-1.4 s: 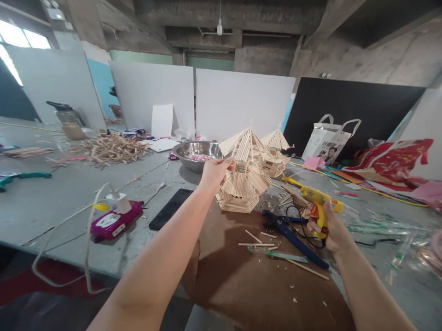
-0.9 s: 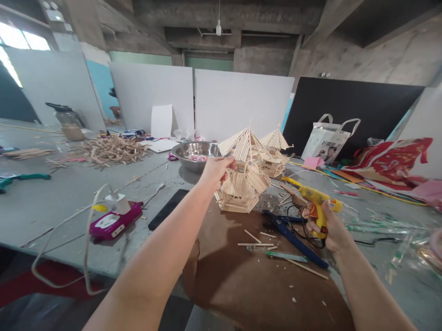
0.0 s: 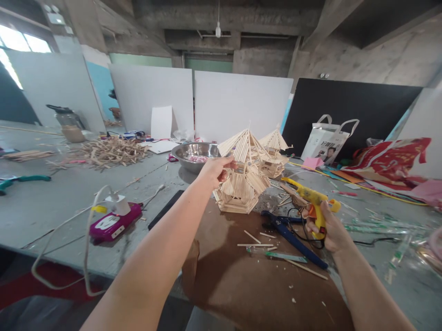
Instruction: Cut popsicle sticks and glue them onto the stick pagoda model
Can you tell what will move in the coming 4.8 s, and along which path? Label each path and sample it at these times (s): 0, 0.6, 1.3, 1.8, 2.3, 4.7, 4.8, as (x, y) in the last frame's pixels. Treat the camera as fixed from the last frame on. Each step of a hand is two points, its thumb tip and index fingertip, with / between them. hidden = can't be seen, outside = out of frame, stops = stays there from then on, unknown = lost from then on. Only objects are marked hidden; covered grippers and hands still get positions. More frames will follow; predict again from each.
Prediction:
yellow hot glue gun: (316, 200) (317, 200) (318, 200) (328, 209) (317, 207) stops
left hand: (234, 157)/(234, 163) (234, 157)/(236, 163) (230, 155)/(235, 165) (255, 203)/(255, 212) (264, 235)/(264, 236) (264, 235)/(260, 235) (264, 234)/(260, 235)
right hand: (324, 202)/(309, 208) (325, 202)/(310, 208) (326, 202)/(312, 207) (322, 205)/(324, 207) (314, 208)/(319, 217) unknown

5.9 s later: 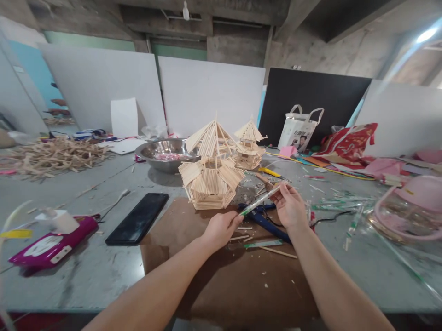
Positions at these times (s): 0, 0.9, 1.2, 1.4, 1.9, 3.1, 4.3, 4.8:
long wooden stick: (266, 197) (268, 198) (297, 195) (307, 184) (264, 206) (195, 171) (190, 173) (190, 171)
second long wooden stick: hidden hidden hidden (306, 192) (258, 195) (243, 204) stops
clear and green stick wrapper: (258, 201) (257, 202) (248, 202) (243, 206) (241, 214) (244, 218) stops
left hand: (241, 217)/(239, 226) (238, 213)/(234, 223) (230, 209)/(224, 222) (222, 209)/(219, 219) (230, 210)/(221, 217) (192, 185)/(197, 181) (188, 187)/(189, 177) (186, 186)/(187, 176)
right hand: (282, 185)/(282, 186) (288, 184)/(284, 186) (327, 192)/(321, 191) (336, 196)/(331, 194) (285, 188)/(286, 189) (253, 207)/(252, 209) stops

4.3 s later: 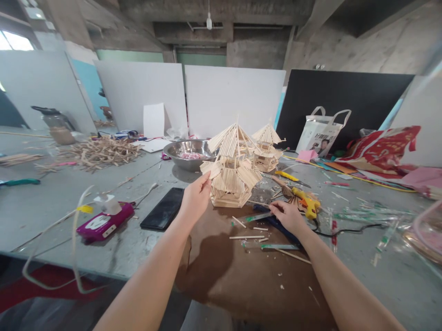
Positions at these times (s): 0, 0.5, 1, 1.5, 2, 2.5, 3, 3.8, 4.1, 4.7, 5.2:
long wooden stick: (212, 169) (212, 168) (212, 169) (211, 167) (211, 171) (210, 173) (211, 167) (212, 165) (213, 164) (211, 169) (208, 184)
left hand: (210, 182)/(210, 173) (209, 181)/(209, 172) (209, 182)/(209, 173) (211, 177)/(215, 172) (213, 175)/(215, 169) (210, 176)/(214, 169) (213, 172)/(216, 167) (212, 173)/(215, 170) (216, 172)/(220, 169) (216, 168)/(221, 165) (220, 160)/(223, 165)

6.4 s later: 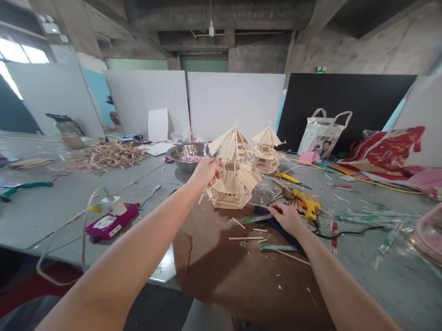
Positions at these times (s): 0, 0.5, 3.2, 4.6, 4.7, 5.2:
blue cutting pliers: (276, 224) (276, 224) (276, 224) (308, 181) (313, 185) (289, 193)
long wooden stick: (206, 188) (205, 188) (252, 194) (250, 192) (250, 192) (244, 190)
clear and green stick wrapper: (279, 247) (279, 247) (279, 247) (282, 270) (286, 279) (296, 289)
left hand: (219, 160)/(224, 165) (220, 159)/(224, 165) (252, 200)/(252, 210) (249, 198)/(250, 207) (249, 198)/(250, 208) (245, 194)/(247, 206)
right hand: (270, 208)/(269, 211) (270, 209)/(268, 211) (308, 202)/(310, 204) (309, 188)/(306, 191) (312, 188)/(307, 192) (285, 200)/(286, 207)

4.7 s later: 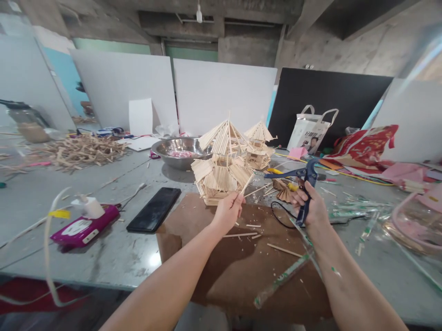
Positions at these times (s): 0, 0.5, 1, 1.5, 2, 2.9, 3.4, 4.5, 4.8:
blue cutting pliers: (307, 180) (284, 189) (284, 191) (284, 190) (278, 191) (257, 204) stops
long wooden stick: (244, 188) (237, 187) (237, 187) (239, 188) (242, 187) (255, 195) stops
clear and green stick wrapper: (283, 278) (296, 290) stops
left hand: (243, 195)/(244, 205) (239, 191)/(240, 203) (238, 193)/(240, 201) (239, 193)/(241, 205) (241, 194)/(241, 204) (249, 205)/(249, 216) (250, 205)/(246, 217) (249, 203)/(251, 209) (252, 202)/(251, 213)
right hand: (305, 183)/(300, 188) (279, 196)/(279, 203) (281, 200)/(269, 194) (282, 200)/(270, 190) (277, 203)/(274, 186) (265, 218)/(257, 199) stops

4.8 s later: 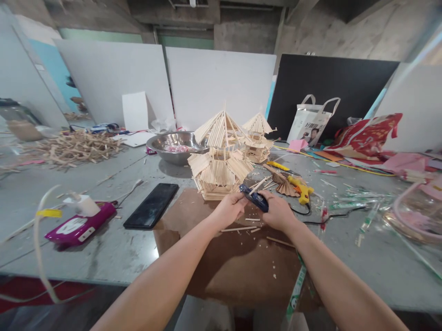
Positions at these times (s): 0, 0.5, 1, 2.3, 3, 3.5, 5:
blue cutting pliers: (256, 199) (256, 200) (255, 198) (257, 199) (256, 198) (260, 197) (291, 218)
long wooden stick: (253, 188) (252, 191) (252, 188) (252, 193) (252, 188) (251, 189) (209, 218)
left hand: (250, 197)/(249, 208) (248, 200)/(249, 212) (247, 197)/(250, 202) (251, 199)/(251, 210) (251, 198)/(248, 207) (248, 196)/(248, 208) (247, 206)/(242, 209)
right hand: (261, 211)/(256, 195) (259, 213)/(253, 200) (263, 211)/(258, 197) (260, 210)/(256, 195) (261, 209)/(256, 193) (268, 209)/(257, 189) (253, 202)/(256, 206)

